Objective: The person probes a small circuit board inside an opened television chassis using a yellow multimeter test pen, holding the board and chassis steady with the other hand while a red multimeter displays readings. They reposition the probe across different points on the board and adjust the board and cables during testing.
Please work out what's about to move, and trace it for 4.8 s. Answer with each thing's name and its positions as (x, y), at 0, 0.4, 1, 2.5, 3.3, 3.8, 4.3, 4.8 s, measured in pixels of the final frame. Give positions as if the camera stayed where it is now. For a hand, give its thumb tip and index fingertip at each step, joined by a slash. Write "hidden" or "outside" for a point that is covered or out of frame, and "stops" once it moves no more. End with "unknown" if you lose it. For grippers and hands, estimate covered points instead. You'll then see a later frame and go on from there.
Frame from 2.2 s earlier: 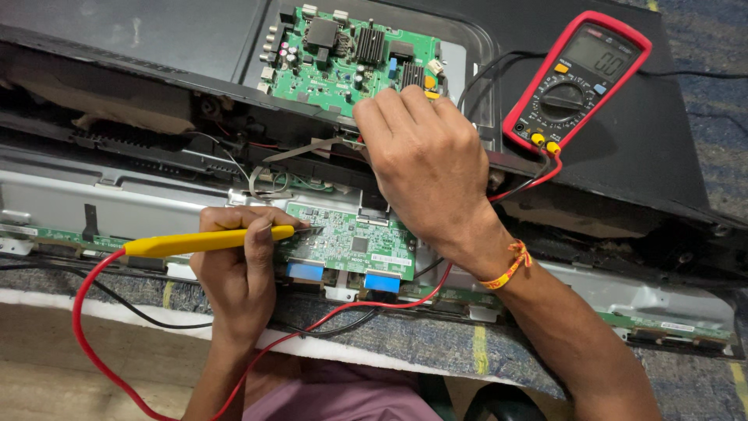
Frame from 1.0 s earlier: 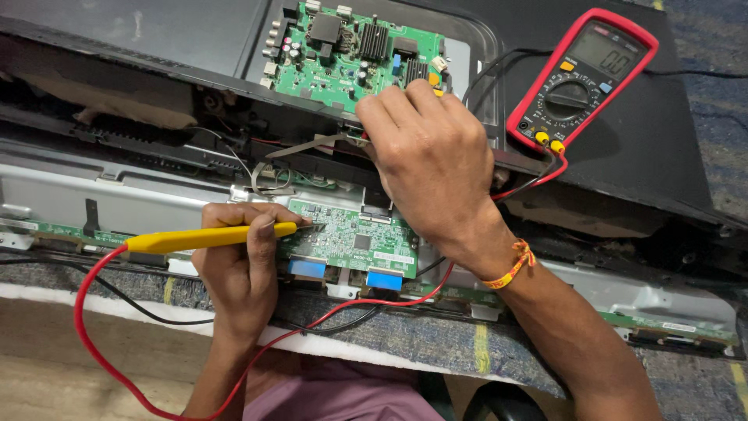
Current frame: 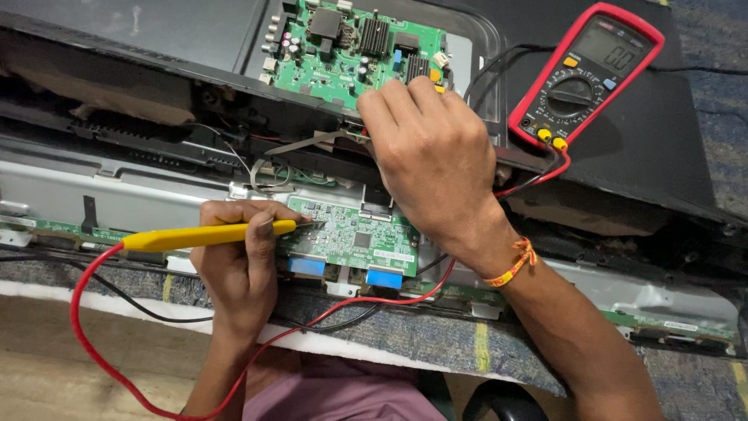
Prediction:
left hand: (263, 213)/(261, 217) (262, 213)/(260, 216) (259, 209)/(257, 210) (256, 204)/(251, 206) (260, 209)/(254, 209) stops
right hand: (382, 121)/(381, 115) (379, 122)/(374, 114) (373, 118)/(361, 102) (330, 132)/(368, 99) (333, 136)/(367, 105) (335, 139)/(371, 111) (331, 137)/(372, 111) (328, 137)/(374, 113)

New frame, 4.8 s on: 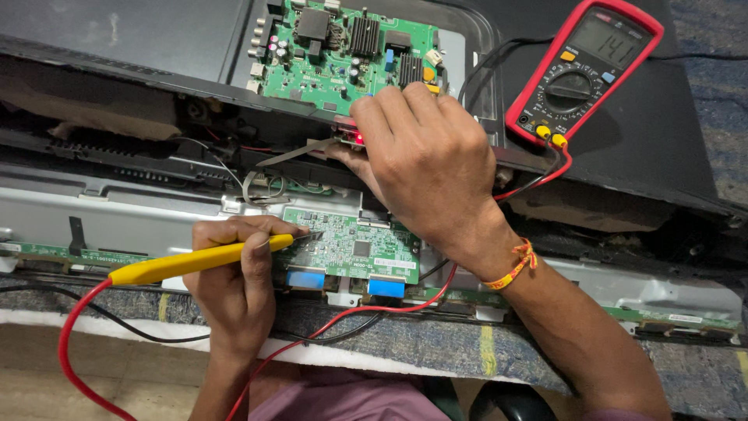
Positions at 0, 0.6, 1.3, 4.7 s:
yellow test probe with red lead: (202, 258) (202, 258) (212, 258) (224, 318)
left hand: (260, 233)/(256, 232) (258, 232)/(254, 233) (263, 236)/(260, 236) (272, 280)/(283, 272)
right hand: (327, 152)/(376, 126) (330, 152)/(375, 125) (336, 156)/(373, 128) (640, 226)/(650, 199)

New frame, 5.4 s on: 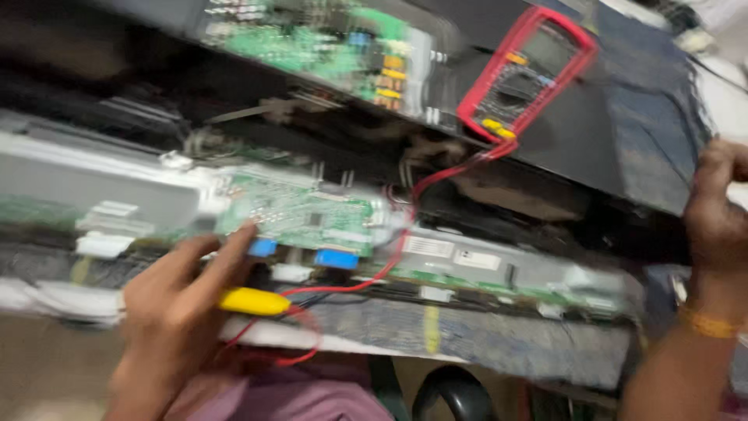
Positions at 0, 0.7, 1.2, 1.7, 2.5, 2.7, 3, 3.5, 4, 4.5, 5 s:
yellow test probe with red lead: (250, 302) hidden hidden (262, 287) (249, 292) (247, 296) (233, 322) (235, 314) (306, 350) (326, 327) (151, 400)
left hand: (246, 263)/(247, 223) (676, 255)/outside (286, 257)/(300, 221) (273, 245)/(243, 232) (256, 250)/(235, 228) (251, 250)/(233, 227) (240, 266)/(220, 250) (249, 261)/(231, 225) (310, 295)/(307, 268) (328, 283)/(318, 255) (198, 392)/(199, 290)
right hand: (707, 170)/(708, 165) outside unknown

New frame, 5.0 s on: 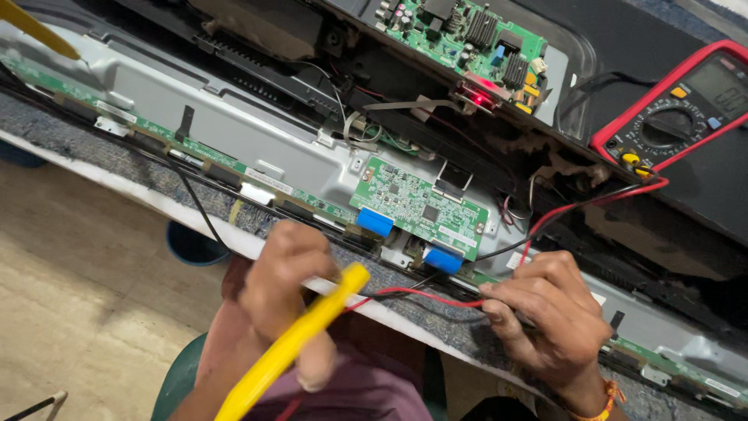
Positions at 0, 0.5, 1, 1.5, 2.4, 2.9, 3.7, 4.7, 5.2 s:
yellow test probe with red lead: (292, 341) (299, 179) (311, 145) (311, 141) (312, 144) (310, 152) stops
left hand: (334, 348)/(334, 258) (357, 177)/(359, 154) (369, 159)/(364, 164) (369, 157)/(364, 163) (368, 159)/(360, 165) (364, 164)/(358, 170) stops
right hand: (479, 297)/(491, 286) (475, 292)/(489, 284) (468, 294)/(485, 284) (463, 293)/(478, 284) (477, 272)/(493, 267) (455, 130)/(497, 70) (439, 123)/(480, 80) (458, 99)/(478, 85) (453, 100)/(477, 85)

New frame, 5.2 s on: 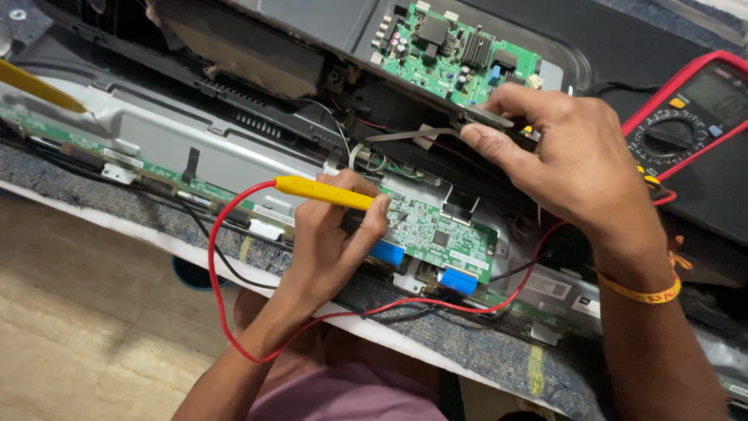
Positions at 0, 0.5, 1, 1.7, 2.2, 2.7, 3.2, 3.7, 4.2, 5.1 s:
yellow test probe with red lead: (331, 194) (332, 194) (332, 197) (328, 199) (327, 198) (327, 198) (309, 203) (306, 203) stops
left hand: (383, 204)/(375, 202) (383, 205)/(375, 208) (383, 204)/(376, 207) (382, 206)/(373, 206) (382, 206)/(374, 207) (384, 205)/(374, 208) (369, 207)/(364, 204) stops
right hand: (467, 134)/(488, 116) (524, 90)/(502, 85) (460, 151)/(494, 121) (444, 150)/(491, 116) (448, 147)/(493, 117) (448, 149)/(495, 123) (445, 156)/(484, 120) stops

